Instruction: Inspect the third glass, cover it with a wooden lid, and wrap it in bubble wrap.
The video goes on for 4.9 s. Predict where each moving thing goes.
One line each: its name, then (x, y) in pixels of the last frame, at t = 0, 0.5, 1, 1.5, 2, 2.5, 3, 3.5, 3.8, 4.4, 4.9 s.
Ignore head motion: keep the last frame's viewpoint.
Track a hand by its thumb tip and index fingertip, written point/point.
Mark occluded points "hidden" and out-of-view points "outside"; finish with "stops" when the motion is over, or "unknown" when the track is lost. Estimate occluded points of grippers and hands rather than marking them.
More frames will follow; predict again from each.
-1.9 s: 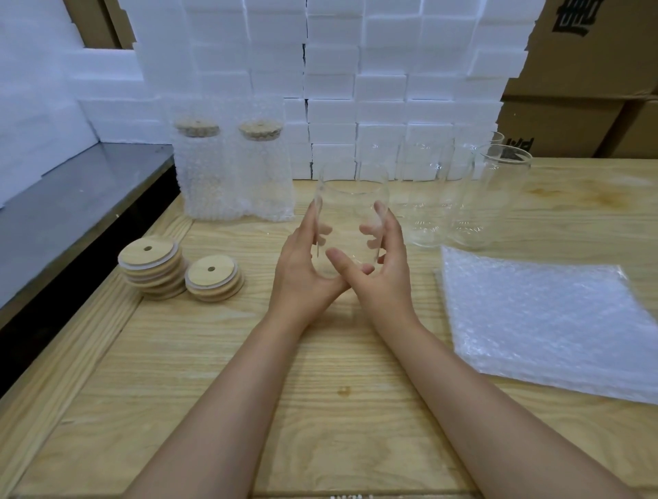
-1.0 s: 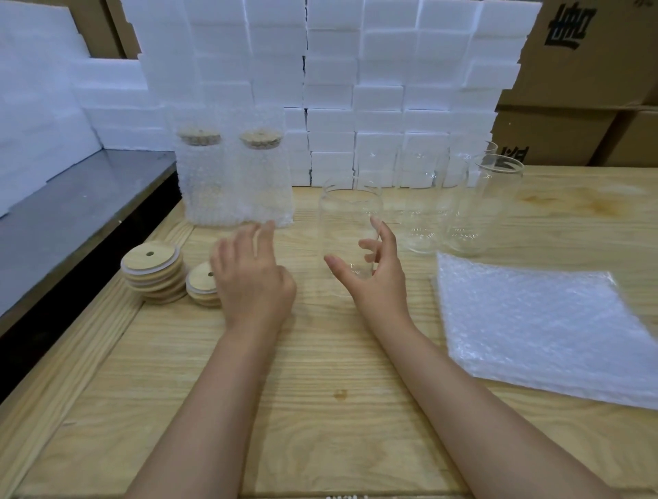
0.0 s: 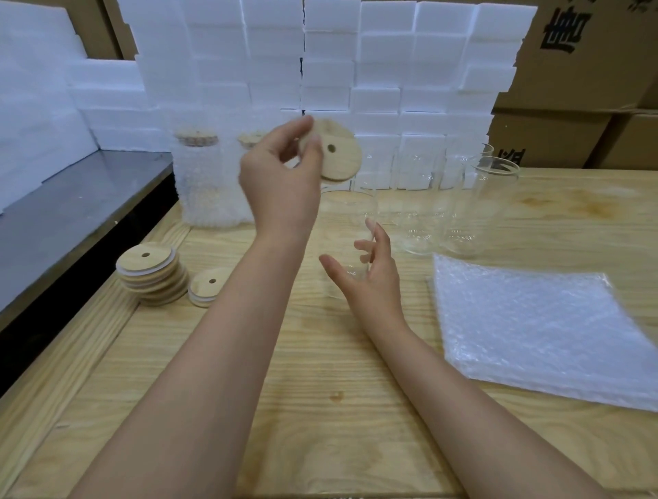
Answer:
clear drinking glass: (345, 237) (347, 237) (346, 235) (340, 233) (333, 225) (331, 216) stops
round wooden lid: (332, 150) (349, 184) (356, 188) (343, 181) (340, 171) stops
bubble wrap bag: (538, 325) (538, 325) (538, 325) (538, 325) (522, 322) (472, 255) (364, 318) (366, 324) (360, 326) (357, 342) (364, 354)
left hand: (311, 136)/(307, 117) (328, 171)/(348, 164) (352, 172)/(354, 162) (356, 254)/(314, 218) (339, 244)/(297, 217) (294, 228)/(296, 221) (337, 241)/(335, 270) (340, 257)/(353, 249) (321, 249)/(337, 255) (337, 277)/(350, 262) (330, 275)/(331, 277)
right hand: (320, 256)/(365, 217) (319, 256)/(364, 218) (318, 257)/(365, 218) (326, 279)/(375, 224) (519, 290)/(537, 297) (504, 226)/(500, 212) (350, 314)/(338, 309) (376, 275)/(374, 252) (368, 298)/(372, 294) (361, 306)/(369, 303) (323, 202)/(357, 146)

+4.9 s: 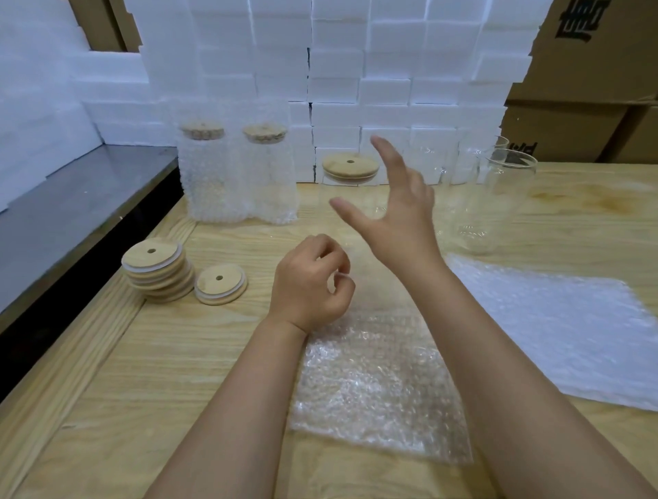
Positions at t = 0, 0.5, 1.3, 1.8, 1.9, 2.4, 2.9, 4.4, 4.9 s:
clear drinking glass: (347, 201) (382, 177) (404, 205) (412, 216) (407, 214) (361, 220) (367, 220) (358, 229) (348, 222)
round wooden lid: (350, 165) (405, 124) (440, 144) (436, 158) (427, 155) (373, 159) (376, 156) (367, 171) (347, 162)
bubble wrap bag: (378, 355) (387, 370) (382, 354) (392, 337) (392, 327) (350, 264) (362, 254) (370, 219) (349, 211)
left hand: (340, 272)/(341, 274) (348, 271)/(347, 276) (362, 262)/(346, 257) (373, 254)/(360, 233) (370, 245)/(354, 225) (328, 210)/(293, 185) (377, 254)/(341, 209) (371, 260)/(348, 214) (354, 243)/(334, 210)
right hand: (333, 196)/(369, 138) (363, 157)/(415, 116) (415, 156)/(439, 146) (406, 171)/(441, 147) (393, 173)/(432, 144) (338, 192)/(378, 146) (353, 195)/(381, 146) (446, 141)/(444, 110) (361, 225)/(357, 213)

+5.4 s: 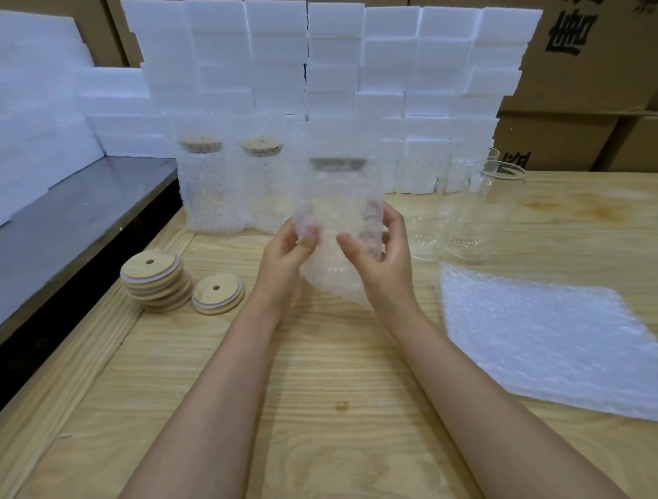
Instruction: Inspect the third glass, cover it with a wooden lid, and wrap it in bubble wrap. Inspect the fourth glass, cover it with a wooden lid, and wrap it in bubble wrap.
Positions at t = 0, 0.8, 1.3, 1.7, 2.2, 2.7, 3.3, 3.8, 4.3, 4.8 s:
clear drinking glass: (338, 223) (316, 242) (333, 219) (319, 186) stops
round wooden lid: (338, 164) (314, 184) (341, 173) (322, 148) (316, 145) stops
bubble wrap bag: (338, 211) (304, 231) (327, 202) (321, 173) (314, 172) stops
clear drinking glass: hidden hidden hidden (375, 184) (375, 184) (374, 189) (371, 195) (338, 230) (347, 245) (348, 253)
right hand: (342, 229)/(362, 204) (301, 277)/(323, 230) (308, 238)/(362, 208) (297, 200)/(346, 182) (289, 198)/(349, 175) (356, 154)/(368, 125) (373, 181)/(370, 174) (335, 253)/(332, 239) (322, 271)/(371, 211) (312, 265)/(363, 226)

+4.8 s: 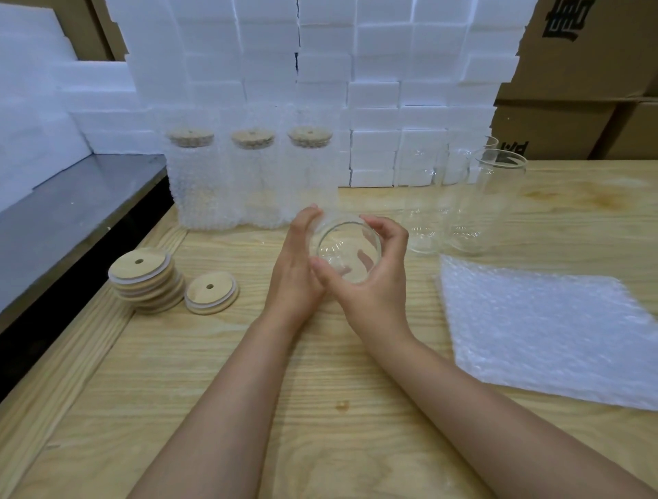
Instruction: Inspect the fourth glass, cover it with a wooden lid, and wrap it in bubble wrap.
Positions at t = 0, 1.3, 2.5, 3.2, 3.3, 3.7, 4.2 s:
clear drinking glass: (345, 247) (317, 230) (338, 242) (336, 218) (342, 218) (359, 224) (352, 237)
left hand: (347, 270)/(322, 212) (345, 254)/(302, 207) (349, 263)/(313, 207) (363, 262)/(315, 194) (366, 265)/(317, 192) (375, 267)/(329, 196) (370, 260)/(344, 208)
right hand: (308, 260)/(360, 219) (311, 265)/(324, 198) (306, 258)/(350, 207) (328, 258)/(350, 209) (335, 246)/(356, 207) (389, 209)/(363, 223) (372, 219)/(346, 239)

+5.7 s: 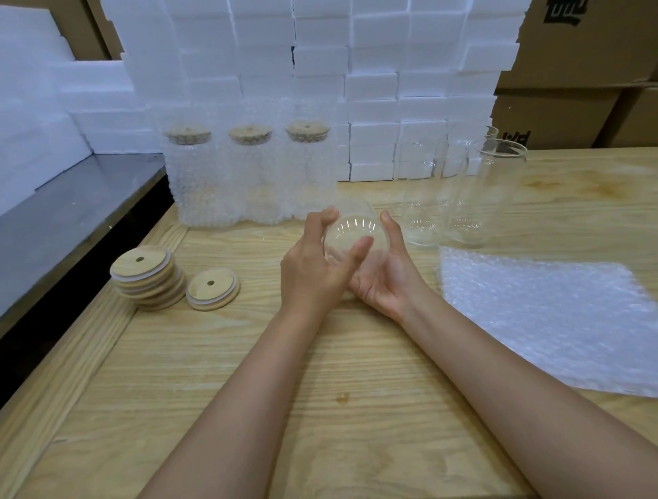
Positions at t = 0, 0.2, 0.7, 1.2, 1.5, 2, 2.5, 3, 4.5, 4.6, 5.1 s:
clear drinking glass: (356, 237) (357, 237) (357, 232) (361, 228) (359, 221) (351, 216) (343, 213) (357, 208) (336, 209) (339, 209) (348, 208)
left hand: (369, 237)/(337, 213) (338, 218)/(335, 210) (380, 253)/(340, 205) (325, 216)/(336, 188) (319, 212)/(322, 202) (327, 218)/(340, 204) (333, 227)/(315, 193) (324, 218)/(323, 206) (332, 210)/(330, 215) (336, 214)/(331, 217) (301, 202)/(318, 209)
right hand: (376, 209)/(322, 225) (378, 211)/(323, 229) (379, 205)/(324, 228) (384, 202)/(329, 222) (389, 197)/(356, 234) (381, 210)/(355, 212) (346, 229)/(377, 212) (380, 229)/(367, 231) (368, 226)/(375, 224) (350, 232)/(378, 218) (366, 228)/(359, 233)

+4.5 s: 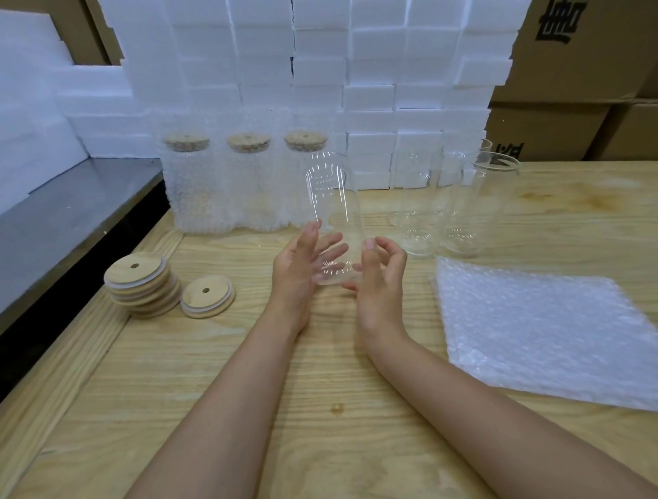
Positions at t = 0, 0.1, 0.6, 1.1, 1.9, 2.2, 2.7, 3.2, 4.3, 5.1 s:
clear drinking glass: (333, 218) (335, 219) (344, 217) (338, 222) (348, 223) (346, 227) (343, 229) (341, 228) (351, 227) (349, 226)
left hand: (329, 220)/(327, 224) (333, 224)/(327, 226) (298, 211)/(315, 217) (317, 227)/(333, 228) (311, 226)/(344, 227) (317, 228)/(347, 238) (325, 229)/(333, 238) (308, 224)/(342, 229) (323, 223)/(341, 230) (346, 227)/(334, 222)
right hand: (364, 236)/(371, 234) (347, 242)/(374, 228) (362, 237)/(356, 242) (371, 243)/(362, 245) (374, 240)/(362, 235) (373, 242)/(363, 244) (320, 253)/(369, 226) (365, 243)/(368, 239) (372, 244)/(360, 240) (342, 240)/(376, 222)

